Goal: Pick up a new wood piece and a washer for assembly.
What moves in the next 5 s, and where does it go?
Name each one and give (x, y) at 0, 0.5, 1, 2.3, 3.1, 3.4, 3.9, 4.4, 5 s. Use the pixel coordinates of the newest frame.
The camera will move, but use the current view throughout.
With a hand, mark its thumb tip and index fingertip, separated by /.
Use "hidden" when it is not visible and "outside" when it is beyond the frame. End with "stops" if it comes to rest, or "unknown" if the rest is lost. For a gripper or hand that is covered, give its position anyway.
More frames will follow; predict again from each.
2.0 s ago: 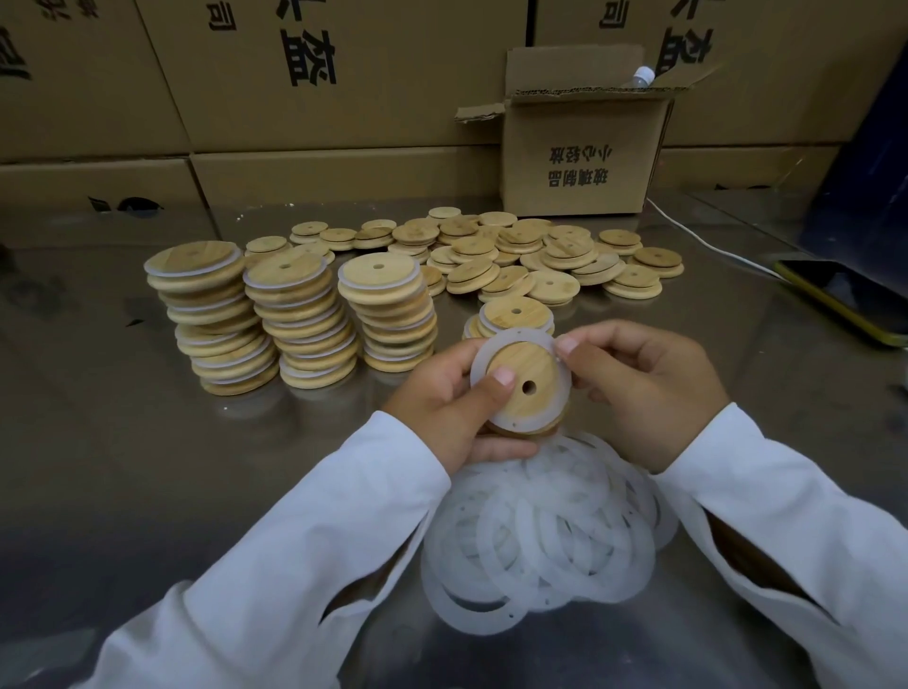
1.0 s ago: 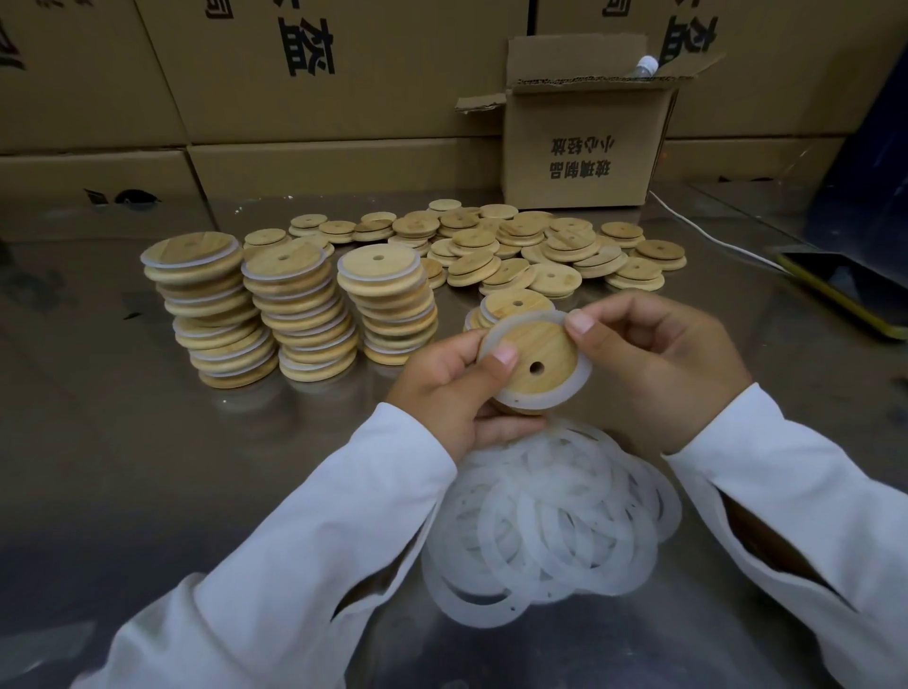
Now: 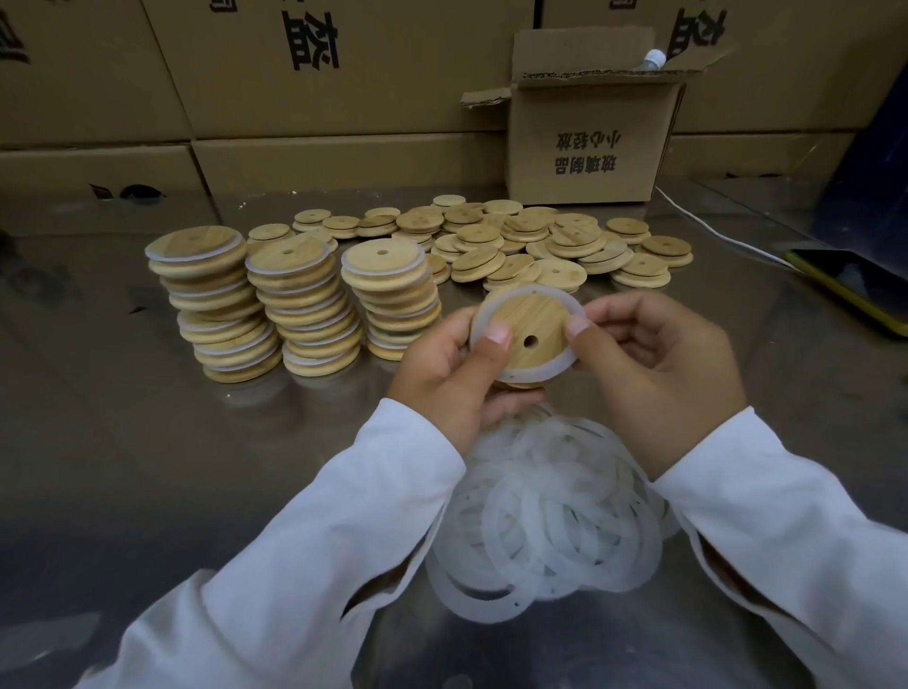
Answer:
round bamboo lid with a hole: (526, 338) (526, 342) (529, 354) (518, 350) (540, 367) (533, 364) (528, 337) (519, 387) (520, 375)
translucent silicone washer ring: (528, 334) (527, 337) (529, 345) (515, 345) (543, 359) (536, 360) (528, 331) (515, 384) (520, 373)
left hand: (508, 320)/(531, 305) (506, 325)/(531, 309) (513, 331)/(538, 322) (498, 326)/(523, 322) (526, 346)/(554, 336) (515, 340)/(546, 334) (506, 317)/(531, 303) (525, 352)/(538, 336) (521, 346)/(535, 335)
right hand: (562, 318)/(567, 319) (565, 318)/(568, 328) (581, 317)/(566, 339) (591, 305)/(582, 327) (570, 310)/(576, 326) (565, 315)/(571, 332) (563, 311)/(572, 320) (528, 352)/(542, 352) (553, 332)/(556, 338)

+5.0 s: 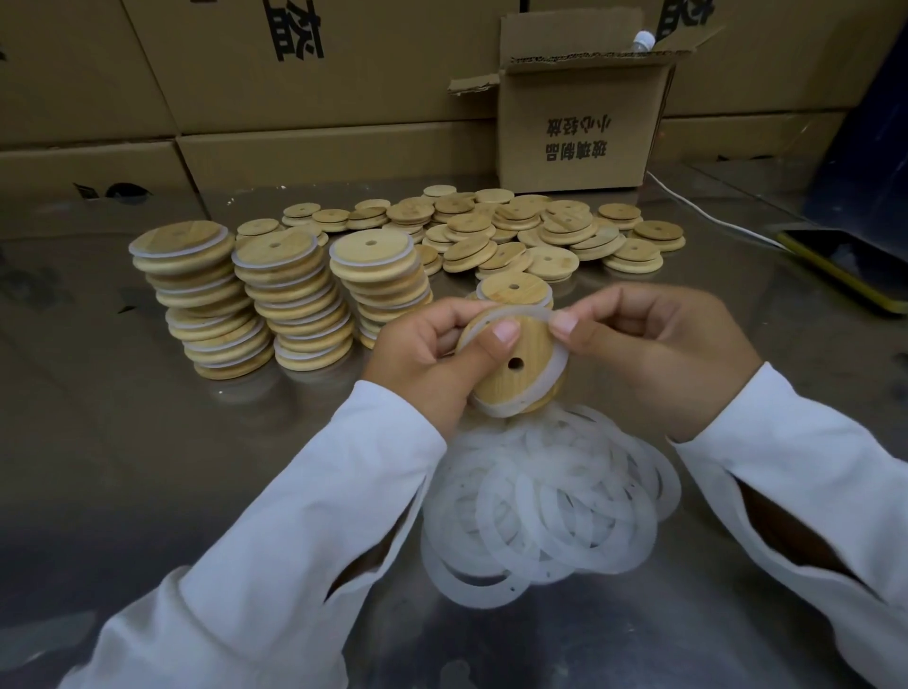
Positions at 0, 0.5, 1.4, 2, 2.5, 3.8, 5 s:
round bamboo lid with a hole: (512, 362) (504, 353) (517, 348) (497, 359) (484, 343) (489, 344) (498, 367)
translucent silicone washer ring: (512, 359) (508, 353) (523, 350) (501, 359) (483, 343) (491, 344) (501, 367)
left hand: (512, 333)/(526, 321) (499, 325)/(511, 306) (523, 337)/(509, 311) (522, 333)/(525, 322) (499, 320)/(500, 307) (497, 318)/(499, 310) (517, 339)/(521, 334)
right hand: (544, 318)/(547, 324) (544, 326)/(547, 335) (557, 311)/(559, 322) (542, 319)/(544, 327) (540, 319)/(543, 323) (528, 331)/(537, 337) (535, 331)/(542, 345)

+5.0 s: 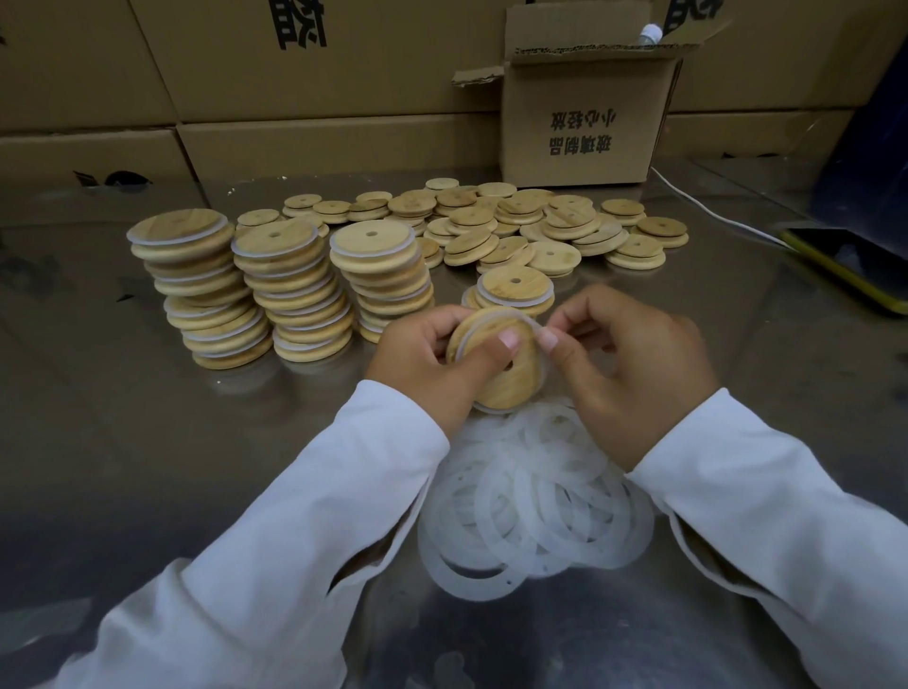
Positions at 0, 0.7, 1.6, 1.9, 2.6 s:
round bamboo lid with a hole: (498, 361) (499, 359) (495, 349) (506, 362) (527, 265)
translucent silicone washer ring: (501, 361) (500, 359) (495, 349) (506, 362) (527, 269)
left hand: (518, 332)/(521, 327) (530, 341)/(520, 322) (519, 329)/(522, 321) (515, 332)/(519, 313) (470, 327)/(477, 311)
right hand: (536, 325)/(542, 339) (534, 325)/(540, 339) (533, 318)/(535, 315) (522, 343)/(526, 347) (543, 248)/(561, 281)

